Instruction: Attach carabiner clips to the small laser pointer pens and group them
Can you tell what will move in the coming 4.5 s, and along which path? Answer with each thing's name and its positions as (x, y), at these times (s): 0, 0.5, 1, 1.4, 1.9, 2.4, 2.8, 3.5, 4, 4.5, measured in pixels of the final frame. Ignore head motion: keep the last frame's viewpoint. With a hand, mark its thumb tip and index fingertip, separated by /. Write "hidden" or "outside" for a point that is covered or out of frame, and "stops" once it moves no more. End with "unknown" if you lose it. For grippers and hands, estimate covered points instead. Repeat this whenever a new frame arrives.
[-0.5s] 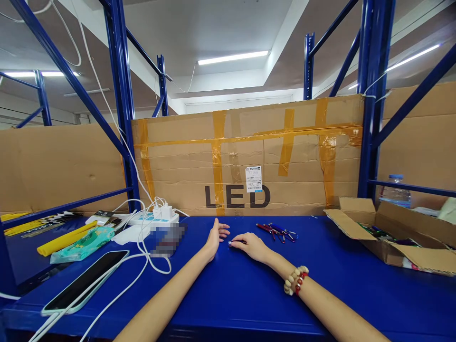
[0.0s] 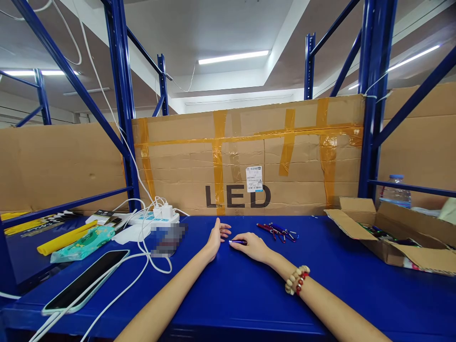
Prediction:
purple-blue laser pointer pen: (238, 242) (238, 243) (237, 243) (238, 243) (248, 232) hidden hidden hidden hidden hidden
bunch of red and blue laser pens with carabiners: (276, 231) (276, 231) (276, 231) (276, 231) (276, 231) (276, 231) (276, 231) (274, 230) (270, 229) (246, 236)
left hand: (217, 219)/(230, 227) (218, 222)/(231, 228) (219, 218)/(231, 229) (219, 218)/(231, 229) (219, 218)/(230, 229) (233, 226)/(233, 236) (250, 245)/(244, 246) unknown
right hand: (231, 243)/(230, 244) (230, 245)/(230, 246) (232, 244)/(230, 244) (232, 244)/(231, 246) (250, 233)/(246, 231) (270, 231)/(260, 227) (262, 223)/(259, 222) (265, 222)/(266, 219) (263, 231)/(273, 224) (241, 241)/(238, 233)

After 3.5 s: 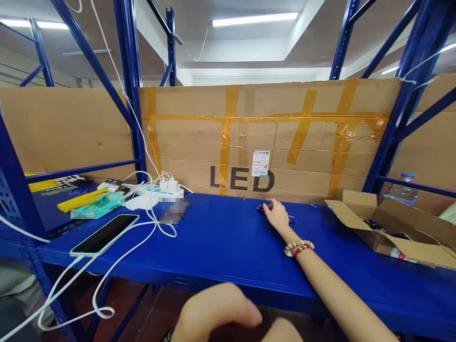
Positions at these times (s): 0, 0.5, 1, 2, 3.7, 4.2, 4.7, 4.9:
bunch of red and blue laser pens with carabiners: (274, 212) (270, 210) (247, 214) (238, 214) (210, 206) stops
right hand: (265, 204)/(266, 202) (263, 212)/(272, 207) (241, 218)/(239, 211) (244, 219)/(244, 215) (242, 219)/(242, 219) stops

